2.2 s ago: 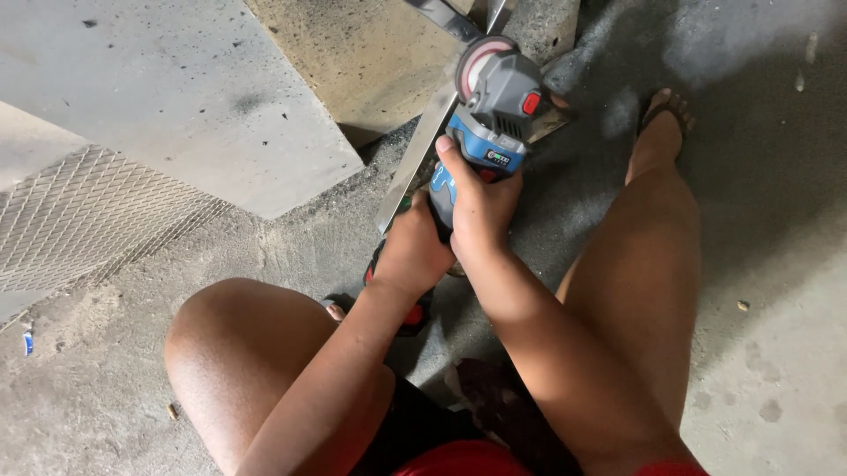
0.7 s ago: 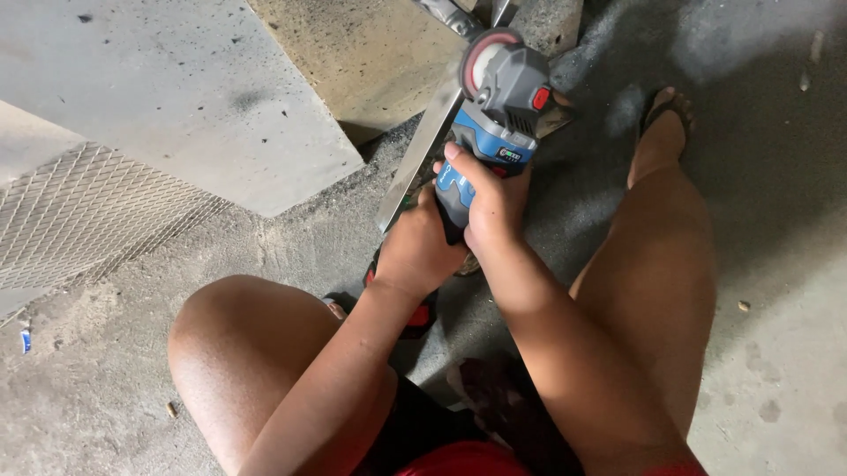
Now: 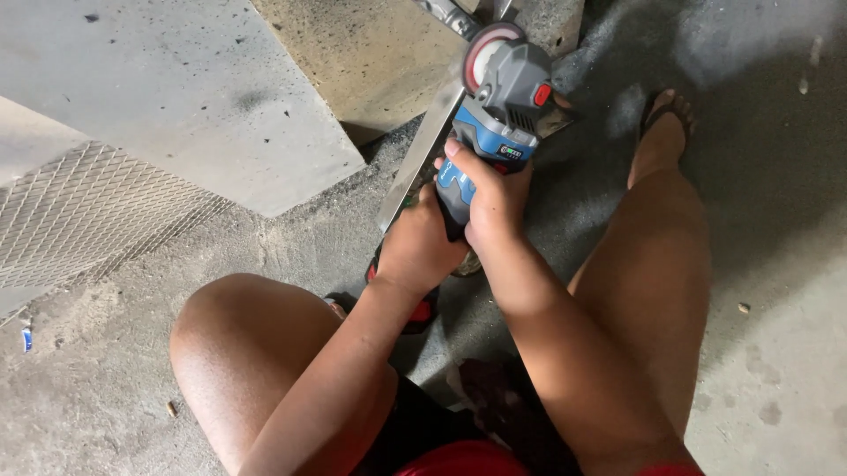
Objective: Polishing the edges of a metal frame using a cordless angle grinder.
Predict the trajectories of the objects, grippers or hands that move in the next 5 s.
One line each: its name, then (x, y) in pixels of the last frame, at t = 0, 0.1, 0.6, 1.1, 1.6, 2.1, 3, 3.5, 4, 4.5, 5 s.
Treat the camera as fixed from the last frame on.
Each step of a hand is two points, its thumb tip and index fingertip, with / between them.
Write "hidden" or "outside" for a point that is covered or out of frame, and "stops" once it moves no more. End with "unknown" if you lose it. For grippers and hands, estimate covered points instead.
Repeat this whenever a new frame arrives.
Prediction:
blue and gray cordless angle grinder: (487, 141) (487, 143) (485, 138) (488, 135) (488, 140) (482, 142) (479, 136) (470, 126) (472, 133) (464, 122) (442, 116)
left hand: (460, 236)/(431, 192) (458, 235)/(429, 191) (462, 229)/(431, 191) (457, 230)/(430, 187) (452, 229)/(424, 184) (458, 226)/(427, 189) (457, 227)/(427, 193) (463, 222)/(426, 192) (461, 223)/(426, 192) (463, 223)/(424, 187) (457, 214)/(402, 171)
right hand: (449, 142)/(478, 130) (453, 141)/(482, 134) (445, 138)/(475, 126) (452, 134)/(486, 127) (451, 138)/(484, 127) (445, 145)/(477, 134) (437, 132)/(468, 123) (408, 127)/(469, 102) (418, 134)/(466, 117) (399, 125)/(459, 96) (363, 128)/(425, 85)

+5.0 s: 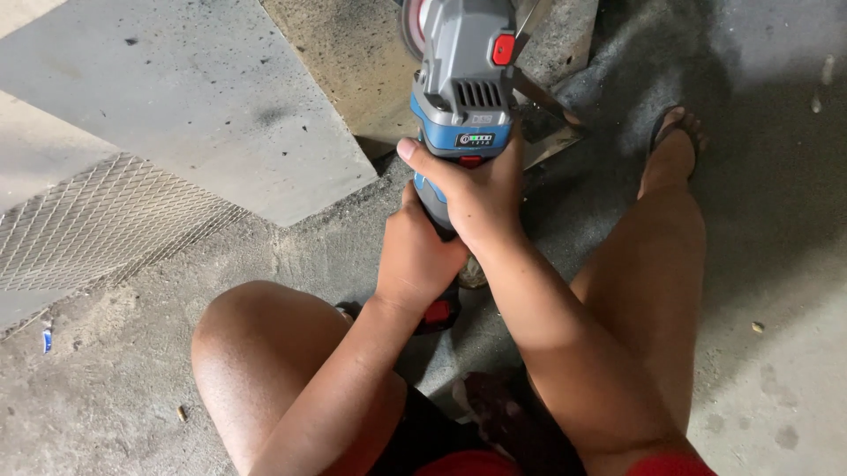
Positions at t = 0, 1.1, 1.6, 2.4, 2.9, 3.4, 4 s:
blue and gray cordless angle grinder: (462, 134) (436, 134) (458, 141) (443, 146) (444, 145) (443, 158) (455, 161)
left hand: (473, 226)/(421, 184) (460, 223)/(416, 187) (471, 232)/(432, 204) (466, 228)/(419, 193) (468, 226)/(424, 197) (475, 230)/(435, 207) (474, 242)/(433, 214)
right hand: (390, 144)/(449, 105) (364, 148)/(417, 96) (390, 159)/(446, 114) (380, 165)/(428, 108) (385, 163)/(431, 109) (390, 176)/(441, 118) (400, 176)/(452, 134)

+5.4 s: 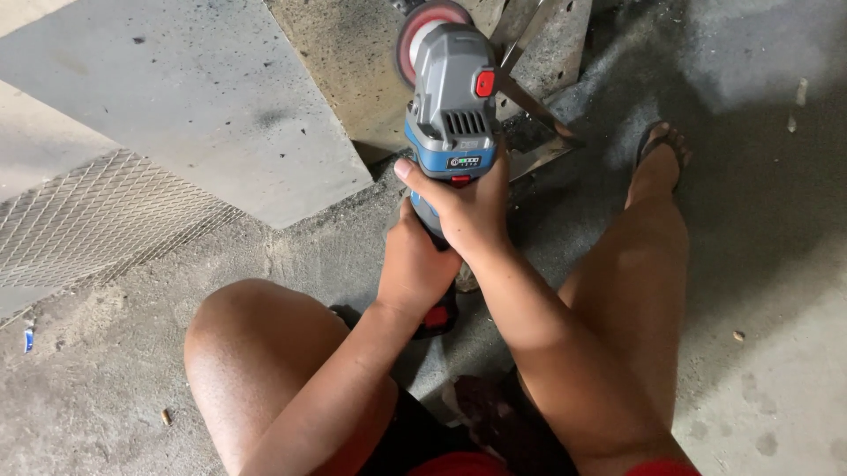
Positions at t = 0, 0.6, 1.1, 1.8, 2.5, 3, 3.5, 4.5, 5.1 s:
blue and gray cordless angle grinder: (450, 153) (469, 162) (441, 150) (446, 150) (466, 165) (475, 177) (478, 177) stops
left hand: (466, 231)/(421, 199) (471, 245)/(433, 214) (457, 231)/(408, 194) (466, 230)/(426, 205) (467, 249)/(429, 217) (474, 259)/(439, 222) (469, 258)/(438, 218) stops
right hand: (388, 164)/(437, 121) (412, 166)/(465, 138) (384, 164)/(431, 114) (383, 162)/(433, 118) (414, 171)/(459, 145) (423, 178)/(469, 159) (442, 176)/(486, 164) (455, 174)/(489, 169) (448, 172)/(489, 159)

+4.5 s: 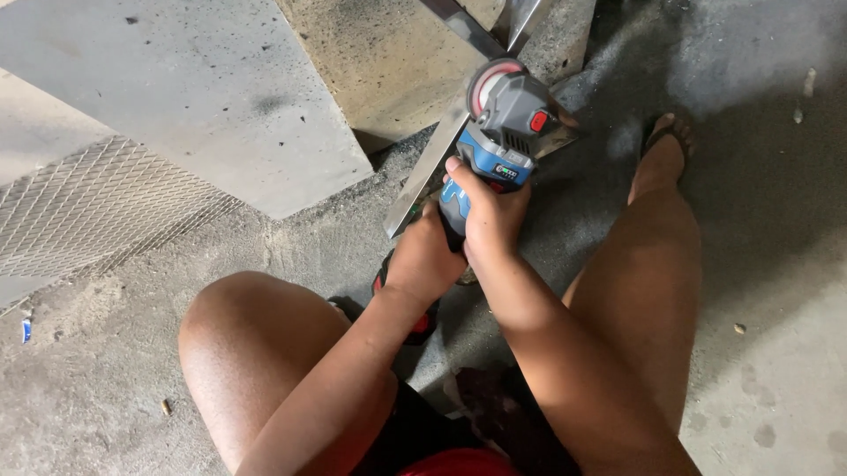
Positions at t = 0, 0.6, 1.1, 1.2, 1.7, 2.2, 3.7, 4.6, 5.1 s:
blue and gray cordless angle grinder: (486, 163) (479, 164) (470, 154) (466, 153) (457, 148) (464, 145) (459, 134) (471, 130) (467, 128)
left hand: (466, 244)/(438, 214) (463, 242)/(433, 209) (465, 234)/(435, 203) (464, 233)/(432, 202) (462, 225)/(420, 192) (474, 234)/(436, 207) (476, 233)/(432, 206) (469, 231)/(430, 200) (465, 226)/(428, 197)
right hand: (450, 161)/(485, 155) (443, 159)/(485, 145) (417, 155)/(475, 127) (409, 153)/(468, 124) (397, 160)/(455, 118) (399, 153)/(462, 115) (388, 147)/(449, 104) (403, 136)/(462, 107) (401, 132)/(460, 104)

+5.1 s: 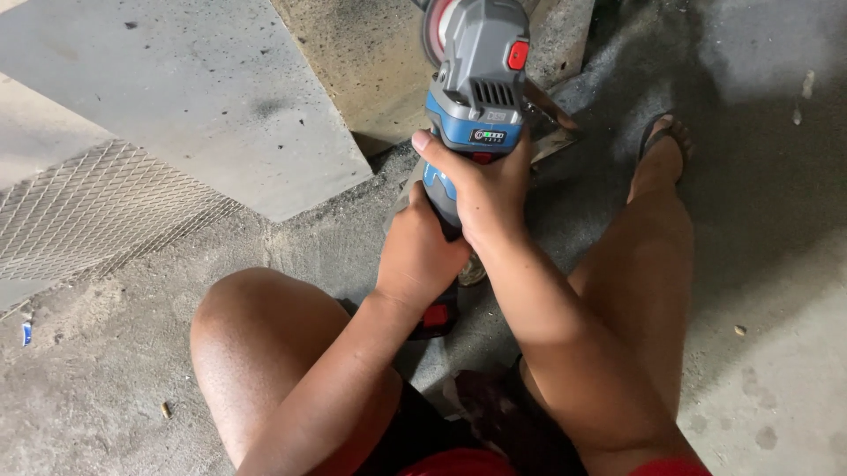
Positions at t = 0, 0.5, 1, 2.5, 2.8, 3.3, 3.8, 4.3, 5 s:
blue and gray cordless angle grinder: (471, 130) (481, 139) (488, 146) (493, 156) stops
right hand: (407, 133)/(465, 106) (419, 137)/(476, 117) (438, 146)/(483, 133) (459, 145)/(496, 142) (463, 145)/(502, 142) (467, 145)/(501, 141) (468, 146)/(501, 143) (466, 146)/(505, 140) (464, 151)/(493, 147)

